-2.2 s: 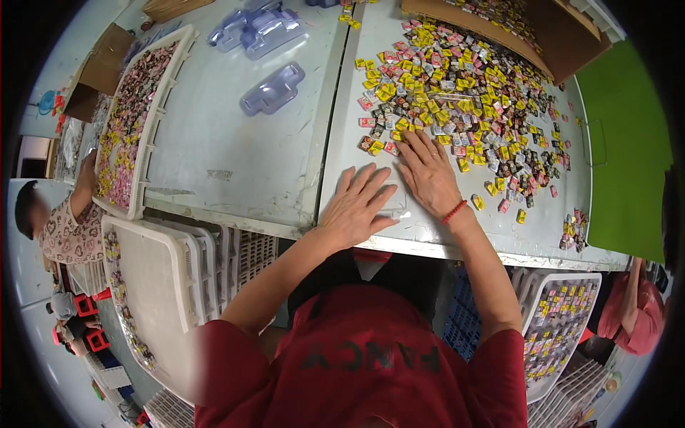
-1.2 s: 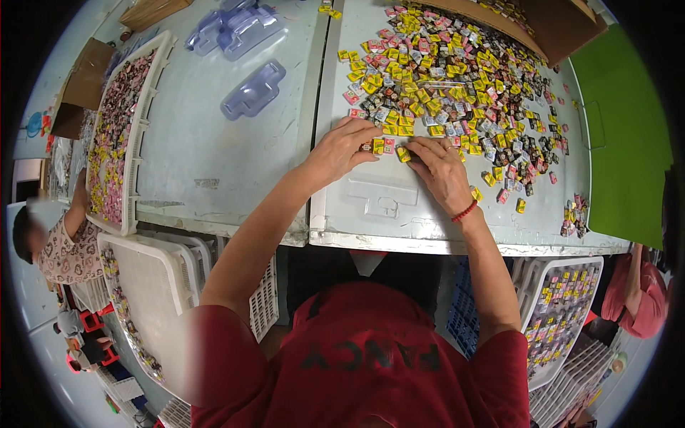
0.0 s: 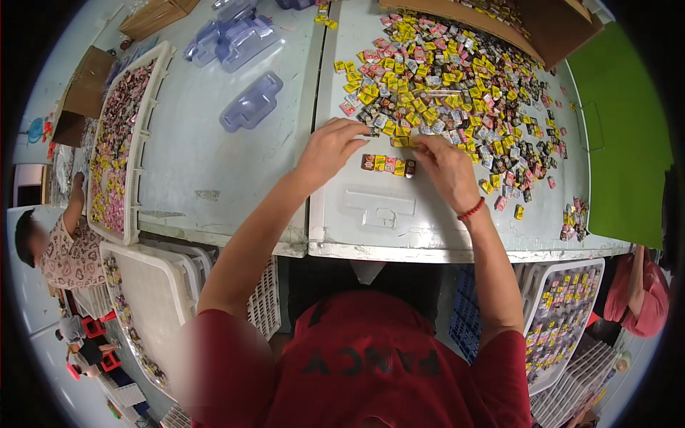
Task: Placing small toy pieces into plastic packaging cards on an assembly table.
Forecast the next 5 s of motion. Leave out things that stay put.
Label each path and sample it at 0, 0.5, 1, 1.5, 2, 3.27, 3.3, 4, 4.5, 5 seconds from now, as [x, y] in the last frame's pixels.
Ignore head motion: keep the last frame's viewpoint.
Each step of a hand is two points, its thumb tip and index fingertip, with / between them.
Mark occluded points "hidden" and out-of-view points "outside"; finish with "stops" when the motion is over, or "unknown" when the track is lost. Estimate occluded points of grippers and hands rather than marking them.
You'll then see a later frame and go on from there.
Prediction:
yellow toy piece: [380, 163] [380, 163] [380, 163] [380, 163] [381, 164] [374, 201] [375, 201] hidden hidden [373, 204]
pink toy piece: [390, 165] [390, 165] [390, 165] [390, 165] [392, 166] [385, 204] [384, 203] hidden hidden [383, 203]
yellow toy piece: [399, 167] [399, 167] [399, 167] [399, 167] [401, 169] [393, 207] [394, 206] [394, 208] [394, 208] [392, 203]
brown toy piece: [410, 168] [410, 168] [410, 168] [410, 168] [411, 170] hidden hidden [403, 207] [403, 207] hidden
dark gray toy piece: [374, 132] [354, 150] [347, 159] [354, 158] [361, 162] hidden hidden hidden hidden hidden
dark gray toy piece: hidden hidden [437, 159] [424, 170] hidden hidden hidden [413, 208] hidden hidden
left hand: [364, 147]/[366, 131] [352, 160]/[352, 145] [345, 168]/[349, 153] [351, 172]/[353, 153] [367, 175]/[374, 153] [366, 208]/[368, 197] [366, 209]/[368, 197] [386, 239]/[394, 200] [382, 237]/[390, 197] [377, 218]/[374, 191]
right hand: [417, 158]/[416, 140] [387, 134]/[386, 121] [433, 165]/[432, 151] [424, 179]/[426, 157] [413, 181]/[410, 151] [402, 221]/[402, 203] [400, 223]/[402, 203] [413, 234]/[429, 203] [402, 235]/[418, 203] [396, 214]/[400, 193]

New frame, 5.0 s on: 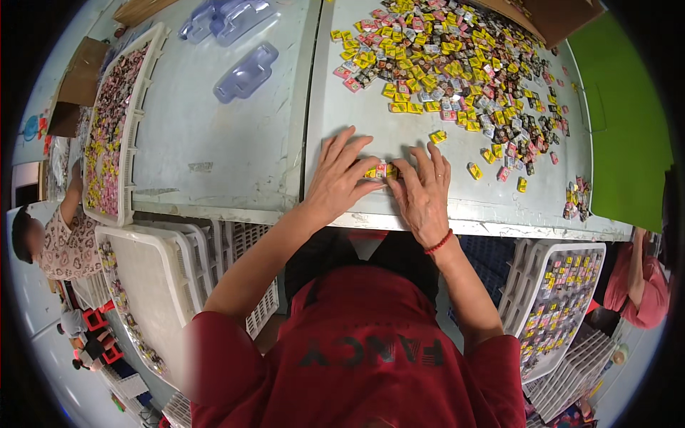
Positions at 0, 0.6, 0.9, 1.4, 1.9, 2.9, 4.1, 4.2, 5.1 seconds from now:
pink toy piece: hidden hidden hidden hidden hidden hidden [342, 119] [343, 122] [366, 130]
left hand: [375, 186]/[371, 158] [378, 183]/[378, 162] [377, 181]/[377, 162] [379, 179]/[376, 166] [376, 173]/[374, 159] [395, 100]/[401, 90] [346, 131]/[342, 114] [346, 135]/[344, 115] [369, 140]/[366, 119]
right hand: [394, 182]/[398, 160] [392, 179]/[398, 162] [391, 179]/[399, 162] [393, 176]/[400, 160] [401, 170]/[410, 155] [417, 101]/[418, 92] [370, 91]/[368, 81] [371, 90]/[370, 80] [404, 118]/[407, 101]

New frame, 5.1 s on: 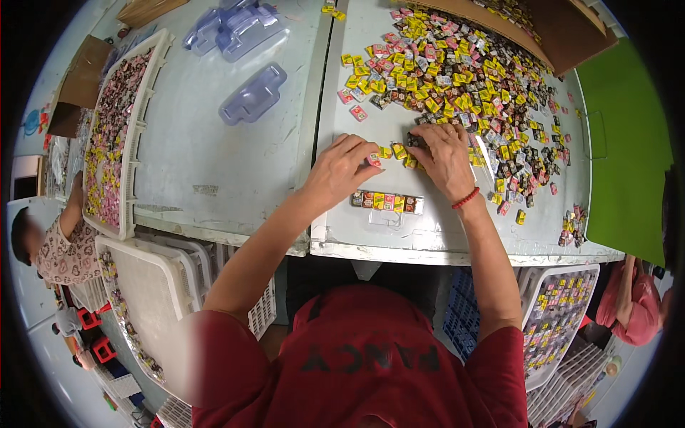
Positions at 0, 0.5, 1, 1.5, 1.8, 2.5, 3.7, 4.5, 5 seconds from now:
clear plastic blister tray: [385, 210] [385, 210] [385, 210] [385, 210] [385, 210] [388, 209] [357, 203] [361, 199] [250, 177]
brown toy piece: [368, 199] [368, 199] [368, 199] [368, 199] [368, 199] hidden [343, 198] [343, 195] [233, 175]
yellow toy piece: [379, 200] [379, 200] [379, 200] [379, 200] [379, 200] [379, 197] [351, 198] [351, 195] [243, 171]
pink toy piece: [389, 202] [389, 202] [389, 202] [389, 202] [389, 202] hidden hidden [362, 191] [253, 170]
yellow toy piece: [399, 203] [399, 203] [399, 203] [399, 203] [399, 203] [401, 202] hidden [371, 191] [260, 169]
brown toy piece: [410, 204] [410, 204] [410, 204] [410, 204] [410, 204] [412, 202] hidden [382, 188] [267, 169]
dark gray toy piece: [358, 198] [358, 198] [358, 198] [358, 198] [358, 198] hidden [333, 199] [334, 197] [227, 175]
dark gray toy piece: [418, 205] [418, 205] [418, 205] [418, 205] [418, 205] [420, 204] hidden [392, 186] [277, 168]
pink toy piece: [374, 160] hidden hidden hidden hidden hidden hidden [358, 201] [249, 182]
yellow toy piece: [384, 152] [385, 147] [382, 137] [385, 212] [388, 209] hidden hidden hidden [253, 185]
dark gray toy piece: [415, 140] [426, 158] [433, 183] [394, 218] [396, 215] hidden hidden hidden [258, 187]
left hand: [376, 171]/[374, 150] [378, 162]/[381, 143] [381, 150]/[380, 137] [375, 224]/[382, 213] [373, 224]/[383, 215] [389, 243]/[389, 202] [338, 179]/[341, 170] [336, 178]/[340, 170] [229, 159]/[230, 150]
right hand: [411, 148]/[415, 132] [422, 166]/[427, 147] [428, 190]/[433, 172] [394, 223]/[397, 210] [395, 225]/[397, 213] [394, 235]/[400, 209] [363, 216]/[360, 200] [366, 220]/[363, 205] [387, 219]/[386, 206]

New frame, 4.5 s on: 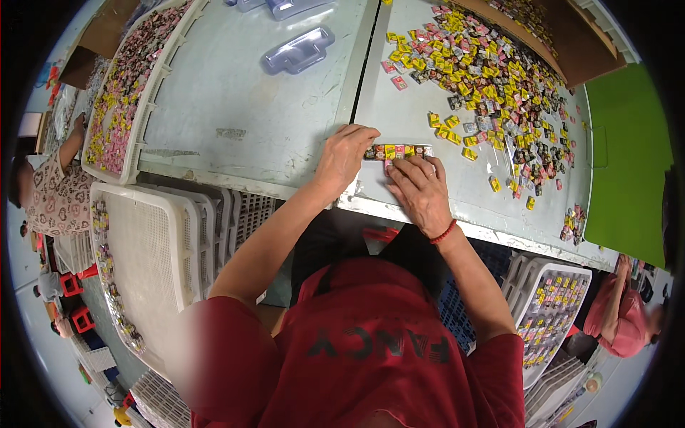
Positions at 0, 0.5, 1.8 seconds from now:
clear plastic blister tray: [397, 158] [282, 128] [270, 121]
brown toy piece: [380, 152] [263, 124] hidden
yellow toy piece: [390, 152] [273, 123] hidden
pink toy piece: [399, 151] [284, 123] hidden
yellow toy piece: [409, 151] [292, 122] hidden
brown toy piece: [418, 151] [301, 121] [274, 116]
dark gray toy piece: [370, 153] [255, 124] hidden
dark gray toy piece: [427, 151] [311, 122] [282, 117]
pink toy piece: [389, 165] [274, 137] hidden
yellow toy piece: hidden [280, 137] [258, 130]
dark gray toy piece: hidden [289, 137] [265, 130]
left hand: [369, 140]/[374, 133] [258, 111]/[260, 103] [295, 47]/[296, 41]
right hand: [393, 185]/[394, 168] [413, 187]/[415, 173] [416, 182]/[419, 171]

